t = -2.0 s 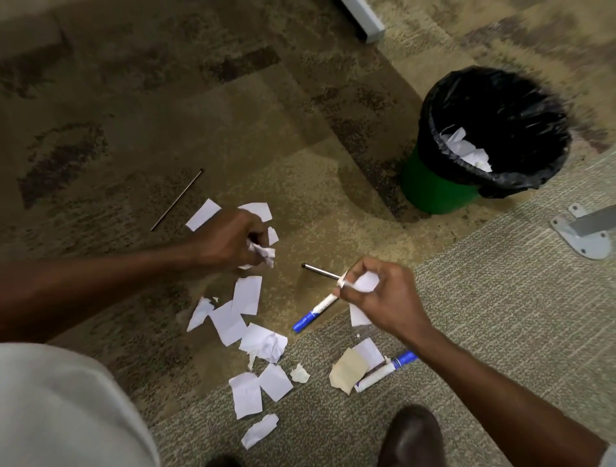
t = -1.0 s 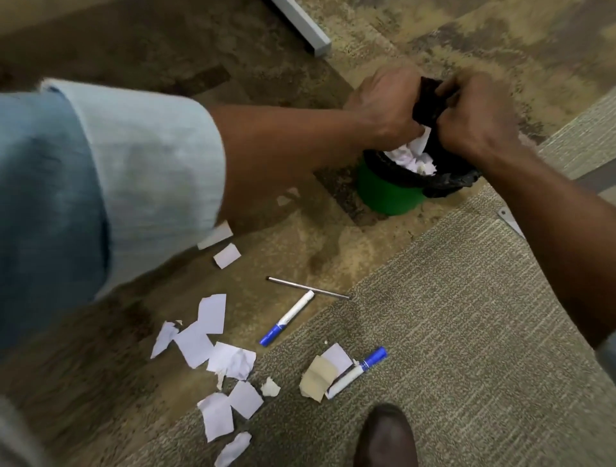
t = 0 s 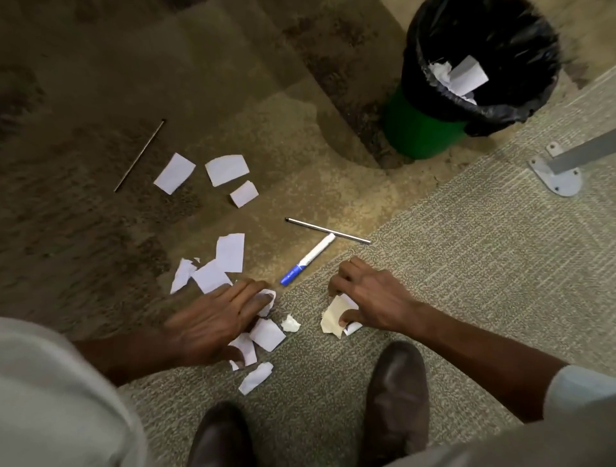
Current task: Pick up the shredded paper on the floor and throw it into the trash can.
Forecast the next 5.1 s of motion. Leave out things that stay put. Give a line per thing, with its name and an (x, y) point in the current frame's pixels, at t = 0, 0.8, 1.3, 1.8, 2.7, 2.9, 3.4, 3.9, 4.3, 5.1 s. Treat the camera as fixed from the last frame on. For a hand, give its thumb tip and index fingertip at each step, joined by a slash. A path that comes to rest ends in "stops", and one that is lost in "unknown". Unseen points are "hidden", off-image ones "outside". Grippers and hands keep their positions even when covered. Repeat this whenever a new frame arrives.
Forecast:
beige and white paper scraps: (338, 316) (339, 326) (296, 331) (275, 349) (298, 313) (295, 314) (269, 312) (263, 316) (262, 315) (462, 79)
square white paper scrap: (268, 334) (268, 334) (268, 334) (247, 305) (257, 305) (257, 305) (251, 304) (251, 307) (251, 306) (474, 85)
bunch of crumpled white paper scraps: (265, 302) (255, 321) (251, 312) (223, 286) (227, 271) stops
left hand: (248, 371)/(264, 301) (245, 338)/(246, 314) (231, 312)/(239, 304) (222, 297)/(213, 291) (223, 284)/(216, 275) (220, 281)/(217, 274) (226, 279)/(234, 248) (224, 281)/(219, 271) (222, 280)/(216, 272) (224, 278)/(222, 269)
right hand: (342, 324)/(335, 291) (346, 333)/(336, 309) (300, 337)/(284, 318) (277, 342)/(262, 336) (302, 311)/(287, 297) (301, 311)/(287, 298) (275, 308)/(269, 301) (274, 302)/(265, 299) (273, 305)/(261, 303) (467, 48)/(495, 34)

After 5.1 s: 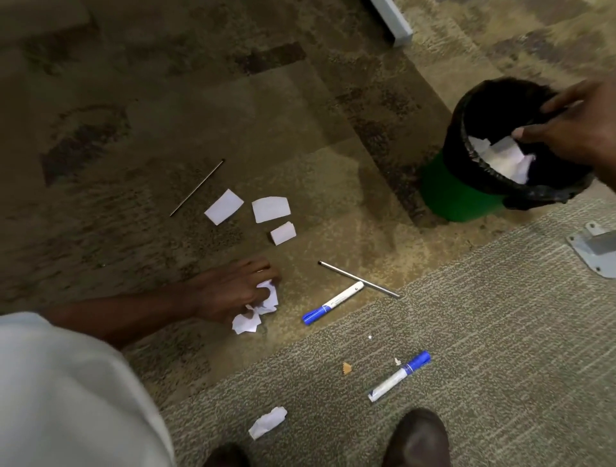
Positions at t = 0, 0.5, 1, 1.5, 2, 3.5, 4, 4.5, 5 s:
bunch of crumpled white paper scraps: (257, 308) (255, 313) (259, 301) (261, 301) (261, 303) (257, 274) (429, 104) (506, 160) (500, 155)
small folded white paper scrap: (283, 233) (283, 233) (283, 233) (278, 238) (282, 244) (295, 251) (517, 69) (569, 138) hidden
left hand: (253, 312)/(253, 302) (242, 308)/(248, 300) (234, 285)/(244, 283) (246, 299)/(239, 295) (240, 334)/(231, 323) (243, 276)/(239, 264) (429, 97)/(422, 73) (542, 92)/(522, 77) (478, 126)/(469, 120)
right hand: (509, 132)/(537, 123) (408, 151)/(417, 133) (326, 233)/(316, 219) (276, 236)/(274, 228) (280, 255)/(277, 233) (293, 269)/(292, 263) (479, 106)/(493, 98) (555, 133)/(573, 124) (527, 106)/(519, 98)

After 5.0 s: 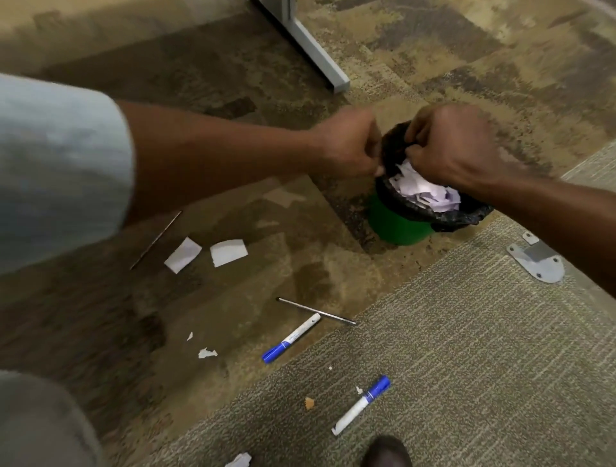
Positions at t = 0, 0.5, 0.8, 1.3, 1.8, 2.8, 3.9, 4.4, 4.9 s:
white paper scrap with curved edge: (229, 252) (229, 252) (224, 252) (227, 269) (221, 316) (358, 401) (308, 403) (392, 317) (511, 152)
rectangular white paper scrap: (183, 255) (183, 255) (183, 255) (197, 250) (188, 257) stops
torn white paper strip: (240, 460) (240, 460) (240, 460) (240, 460) (240, 460) (239, 464) (238, 457) (327, 381) (422, 205)
left hand: (379, 170)/(371, 166) (177, 260)/(177, 259) (187, 272)/(170, 244) (188, 265)/(189, 259) (162, 316)/(170, 314) outside (236, 458)/(219, 459) (341, 360)/(315, 368) (446, 169)/(432, 167)
right hand: (420, 149)/(414, 143) (258, 252)/(250, 242) (241, 264)/(226, 240) (232, 262)/(224, 256) (209, 333)/(216, 312) (340, 430)/(351, 410) (306, 414)/(310, 408) (358, 334)/(380, 327) (483, 181)/(501, 172)

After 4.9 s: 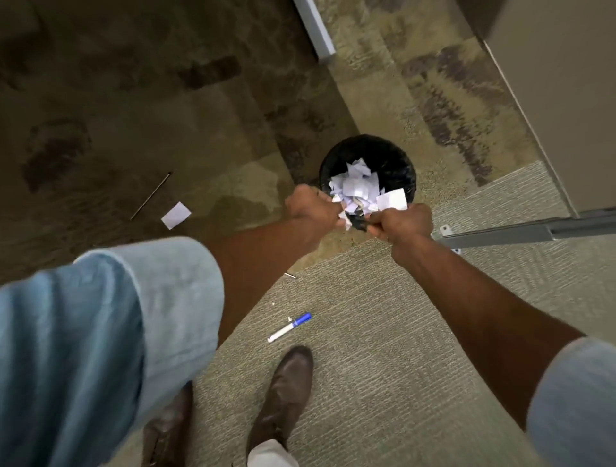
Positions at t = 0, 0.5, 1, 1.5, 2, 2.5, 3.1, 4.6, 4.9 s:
white paper scrap with curved edge: (392, 200) (353, 184) (353, 184) hidden hidden hidden hidden hidden hidden
rectangular white paper scrap: (176, 216) (176, 216) (176, 216) (176, 216) (176, 216) (176, 216) (197, 216) (297, 201) (339, 177)
left hand: (346, 207)/(333, 208) (350, 207)/(344, 211) (270, 292)/(254, 291) (133, 304)/(123, 297) (104, 274)/(98, 270) (169, 233)/(161, 215) (194, 221)/(189, 216) (283, 207)/(285, 204) (334, 187)/(329, 168)
right hand: (367, 219)/(380, 215) (372, 200)/(384, 191) (322, 260)/(314, 256) (195, 277)/(183, 275) (161, 292)/(159, 291) (175, 278)/(178, 269) (174, 271)/(176, 263) (325, 256)/(322, 253) (355, 201)/(356, 191)

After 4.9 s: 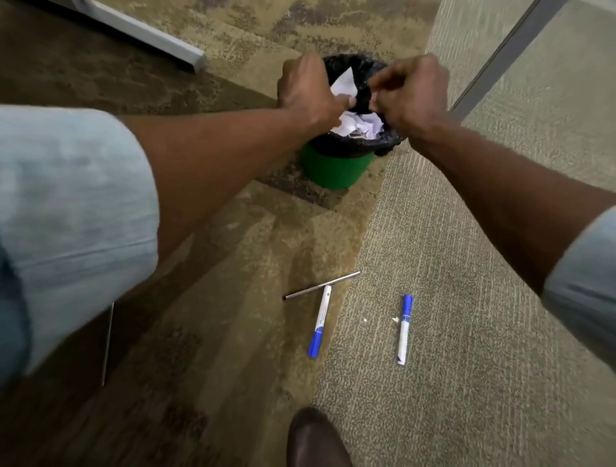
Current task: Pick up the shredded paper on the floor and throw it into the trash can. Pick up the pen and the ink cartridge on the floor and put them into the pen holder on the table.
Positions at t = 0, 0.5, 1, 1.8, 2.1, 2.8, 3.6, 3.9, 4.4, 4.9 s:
white marker with blue cap: (321, 322) (321, 322) (321, 322) (296, 326) (288, 322) (296, 305) (318, 314) (317, 319) (311, 314) (279, 322)
white marker with blue cap: (404, 329) (404, 329) (404, 329) (404, 329) (404, 329) (404, 329) (406, 331) (395, 317) (315, 310) (287, 316)
rectangular white paper scrap: (344, 85) (343, 125) hidden hidden hidden hidden hidden hidden hidden hidden
left hand: (350, 94)/(324, 84) (334, 234)/(327, 241) (331, 326)/(311, 314) (301, 333)/(285, 327) (292, 326)/(275, 324) (300, 317)/(290, 298) (322, 322)/(304, 313) (320, 329)/(302, 305) (314, 314)/(301, 302) (285, 301)/(292, 304)
right hand: (380, 98)/(372, 86) (394, 267)/(393, 265) (399, 320)/(394, 318) (372, 322)/(370, 325) (361, 322)/(366, 322) (379, 102)/(367, 91) (397, 325)/(412, 322) (392, 319)/(398, 309) (319, 310)/(317, 300) (289, 323)/(290, 307)

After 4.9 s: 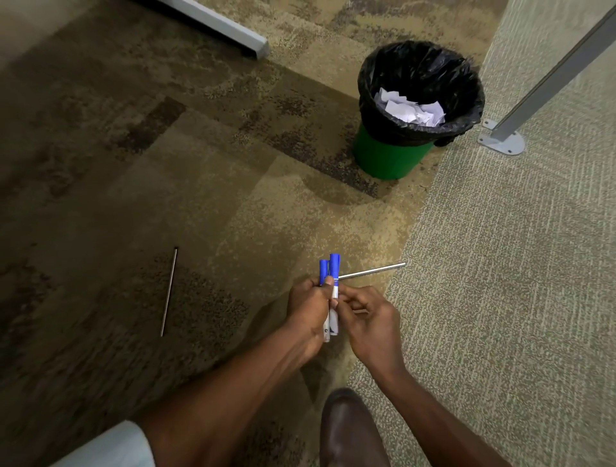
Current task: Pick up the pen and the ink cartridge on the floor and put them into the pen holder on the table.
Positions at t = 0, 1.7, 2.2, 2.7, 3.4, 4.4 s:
white marker with blue cap: (324, 299) (167, 300) (115, 282) (137, 290) hidden hidden
white marker with blue cap: (334, 294) (148, 314) (94, 294) (108, 287) hidden hidden
thin silver pen refill: (368, 272) (213, 236) (217, 258) (221, 283) hidden hidden
thin dark pen refill: (169, 292) (169, 292) hidden hidden (271, 282) hidden
left hand: (332, 281)/(338, 284) (167, 286)/(185, 283) (115, 258)/(135, 262) (137, 254)/(162, 260) unknown
right hand: (335, 301)/(338, 286) (225, 247)/(234, 252) unknown

